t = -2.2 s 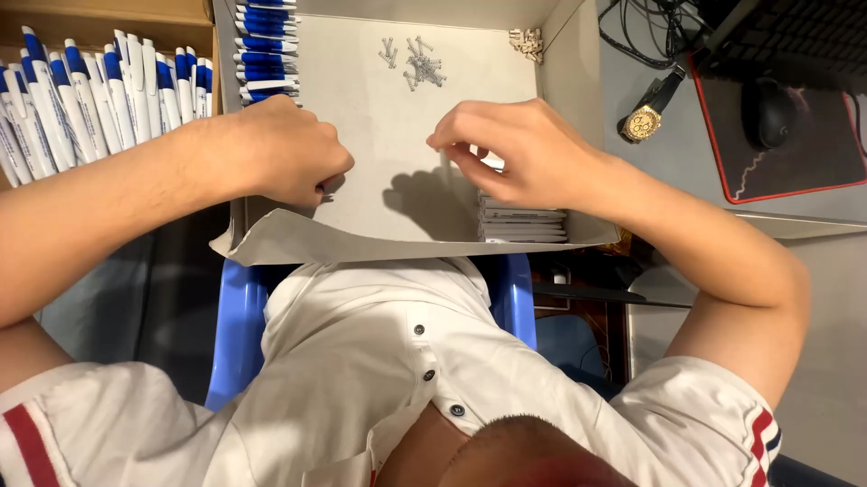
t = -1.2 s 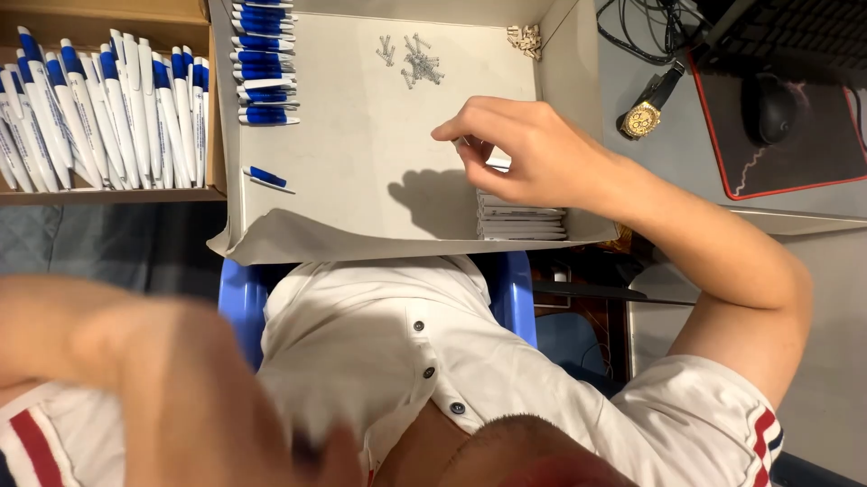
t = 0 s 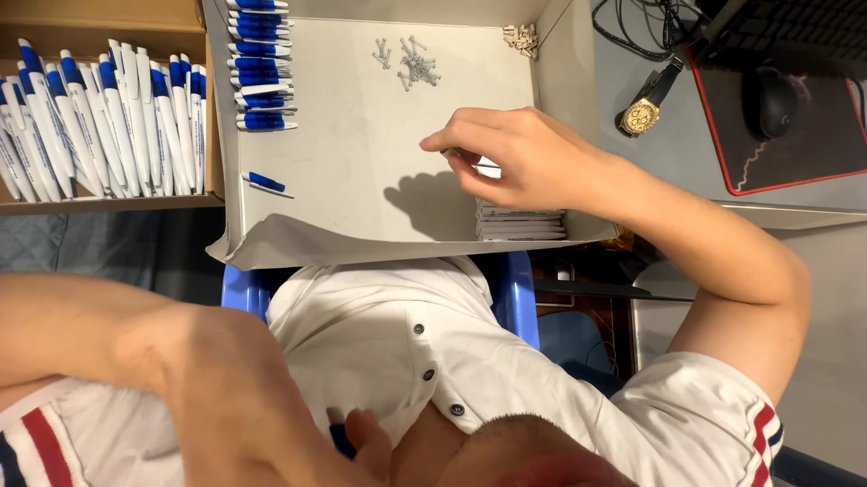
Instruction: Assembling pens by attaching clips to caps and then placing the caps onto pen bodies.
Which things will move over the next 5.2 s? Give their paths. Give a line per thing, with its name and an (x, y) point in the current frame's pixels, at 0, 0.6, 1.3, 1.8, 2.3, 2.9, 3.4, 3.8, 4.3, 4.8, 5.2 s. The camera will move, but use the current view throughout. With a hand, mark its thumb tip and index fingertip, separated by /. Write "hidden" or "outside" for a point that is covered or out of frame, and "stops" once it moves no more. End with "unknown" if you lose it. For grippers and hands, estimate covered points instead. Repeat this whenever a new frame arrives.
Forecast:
blue pen cap with white clip: (341, 437) (419, 169) (422, 163) (424, 166) (424, 165) (423, 167) (425, 171) (396, 178) (351, 190) (361, 188) (369, 182)
white printed pen barrel: (463, 154) (475, 158) (489, 162) (481, 168) (476, 167) (480, 169) (476, 170) (474, 178) (451, 188) (461, 187) (472, 176)
left hand: (371, 431)/(351, 411) (416, 177)/(412, 156) (410, 172)/(418, 150) (420, 178)/(420, 153) (417, 179)/(423, 150) (419, 182)/(418, 159) (419, 184)/(411, 172) (425, 187)/(408, 186) (369, 197)/(372, 175) (374, 190)/(390, 175) (375, 186)/(395, 150)
right hand: (459, 156)/(434, 153) (458, 146)/(422, 131) (456, 159)/(450, 156) (446, 170)/(444, 161) (452, 161)/(442, 160) (440, 177)/(447, 157) (440, 182)/(456, 156) (441, 191)/(462, 162) (507, 188)/(501, 176) (518, 183)/(513, 181) (528, 169)/(520, 163)

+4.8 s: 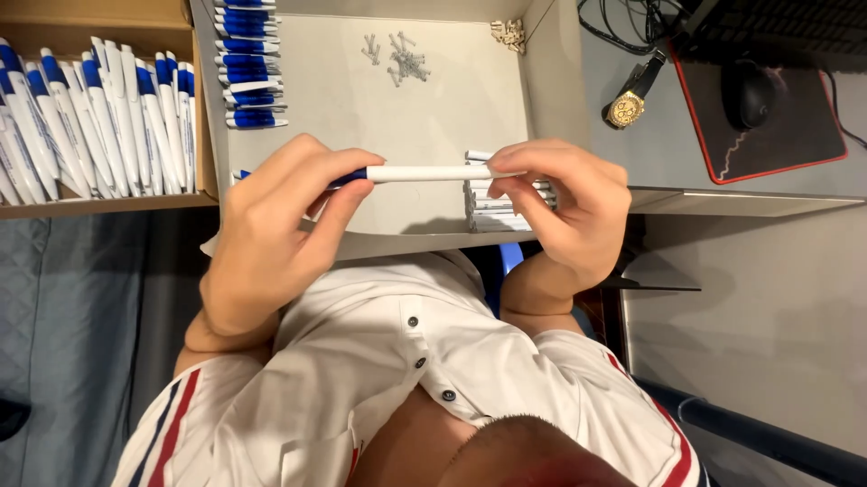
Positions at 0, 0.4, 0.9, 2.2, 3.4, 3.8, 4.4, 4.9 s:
blue pen cap with white clip: (349, 176) (358, 170) (359, 169) (362, 179) (367, 182) (371, 183) (372, 188) (378, 187)
white printed pen barrel: (450, 173) (460, 162) (462, 156) (468, 175) (469, 174) (472, 180) (471, 191) (475, 187)
left hand: (363, 178)/(378, 163) (364, 174)/(382, 137) (375, 175)/(377, 157) (382, 186)/(387, 170) (387, 190)/(394, 171) (392, 193)/(396, 172) (395, 195)/(398, 180) (394, 191)/(390, 172)
right hand: (506, 169)/(501, 166) (515, 155)/(507, 149) (518, 148)/(502, 152) (530, 181)/(504, 155) (510, 166)/(509, 165) (515, 172)/(511, 182) (534, 185)/(531, 228) (530, 182)/(509, 205)

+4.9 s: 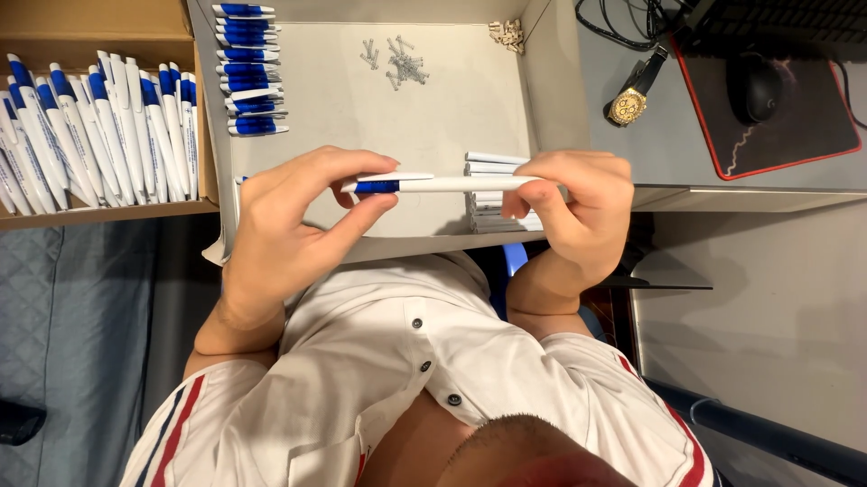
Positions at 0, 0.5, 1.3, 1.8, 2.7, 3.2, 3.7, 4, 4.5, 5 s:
blue pen cap with white clip: (377, 185) (374, 185) (370, 176) (370, 171) (357, 193) (355, 197) (366, 170) (357, 175) (358, 173) (356, 181)
white printed pen barrel: (474, 184) (470, 169) (466, 169) (463, 170) (456, 185) (455, 198) (466, 166) (458, 168) (457, 172) (453, 178)
left hand: (393, 190)/(388, 171) (383, 188)/(377, 162) (380, 180)/(363, 153) (380, 178)/(368, 179) (365, 185)/(363, 172) (373, 174)/(372, 191) (387, 185)/(376, 159) (368, 171)/(369, 161) (366, 172)/(366, 159) (367, 181)/(366, 171)
right hand: (529, 177)/(510, 202) (511, 159)/(506, 155) (503, 161)/(499, 158) (496, 161)/(492, 160) (493, 176)/(491, 184) (512, 185)/(520, 229) (502, 159)/(498, 156) (486, 167)/(490, 161) (480, 173)/(483, 169) (477, 181)/(474, 172)

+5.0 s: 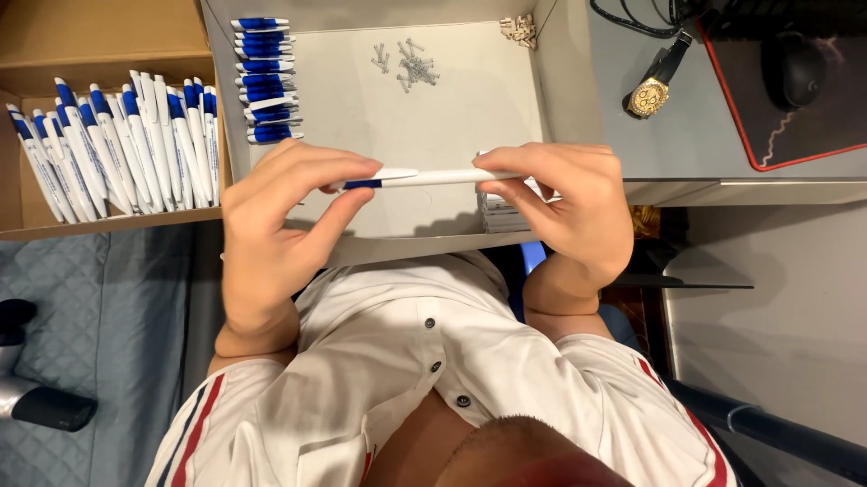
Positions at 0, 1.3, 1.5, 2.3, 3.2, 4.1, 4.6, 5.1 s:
blue pen cap with white clip: (362, 181) (31, 34) (34, 33) (78, 66) hidden hidden hidden hidden
white printed pen barrel: (459, 176) (119, 138) (118, 131) (117, 144) hidden hidden hidden hidden
left hand: (373, 182)/(371, 172) (32, 47)/(77, 88) (41, 43)/(75, 57) (97, 83)/(76, 75) (192, 84)/(196, 76) (336, 235)/(335, 214) (338, 241)/(342, 218) (333, 245)/(332, 238)
right hand: (485, 179)/(482, 169) (485, 179)/(473, 176) (486, 179)/(474, 175) (484, 180)/(474, 177) (499, 181)/(488, 176) (504, 156)/(498, 151) (500, 164)/(495, 156) (503, 169)/(503, 158)

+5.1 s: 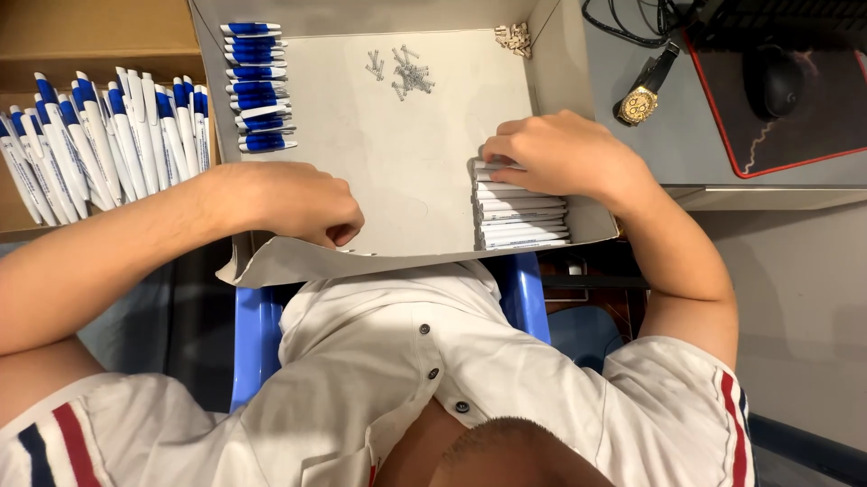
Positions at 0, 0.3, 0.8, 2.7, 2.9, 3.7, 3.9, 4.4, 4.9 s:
thin white ink refill: hidden hidden hidden hidden (522, 65) (383, 46) (371, 53) (378, 57) (379, 57)
right hand: (495, 176)/(495, 165) (496, 176)/(495, 163) (496, 177)/(495, 162) (500, 157)/(502, 156) (501, 157)/(501, 155) (501, 158)/(498, 155) (496, 161)/(496, 155) stops

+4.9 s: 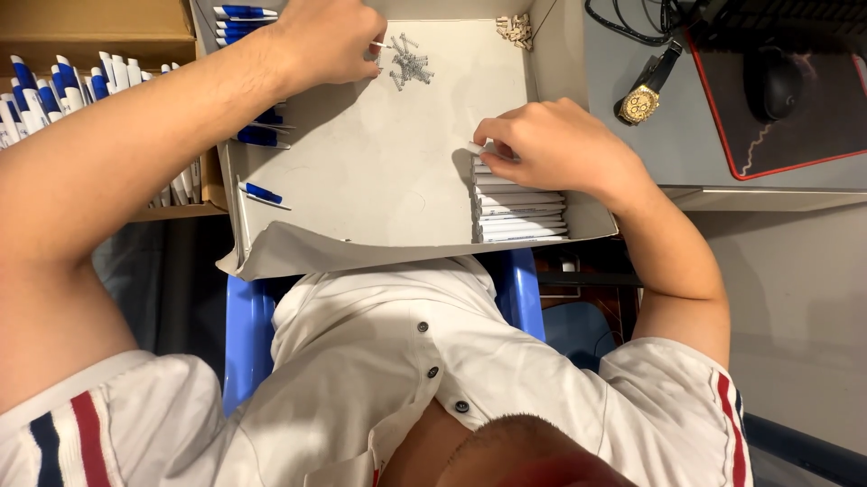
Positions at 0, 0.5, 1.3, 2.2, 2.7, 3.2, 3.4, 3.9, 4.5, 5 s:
thin white ink refill: (378, 45) (380, 45) (379, 49) (380, 26) (386, 38) (396, 56) (401, 66) (394, 74) (382, 73) (376, 76)
small metal spring: hidden hidden hidden (392, 37) (408, 42) (431, 51) (445, 56) (431, 71) (429, 68) (421, 69)
white printed pen barrel: (489, 149) (487, 152) (487, 153) (486, 153) (499, 139) (520, 55) (499, 49) (479, 55) stops
left hand: (371, 68)/(363, 56) (372, 72)/(371, 45) (380, 71)/(369, 45) (372, 33)/(375, 31) unknown
right hand: (492, 155)/(490, 147) (490, 158)/(489, 148) (490, 159)/(486, 150) (490, 159)/(487, 150) (496, 145)/(494, 129) (474, 60)/(478, 51) (442, 62)/(454, 70) (434, 72)/(441, 90) (439, 64)/(432, 78) (434, 74)/(435, 88)

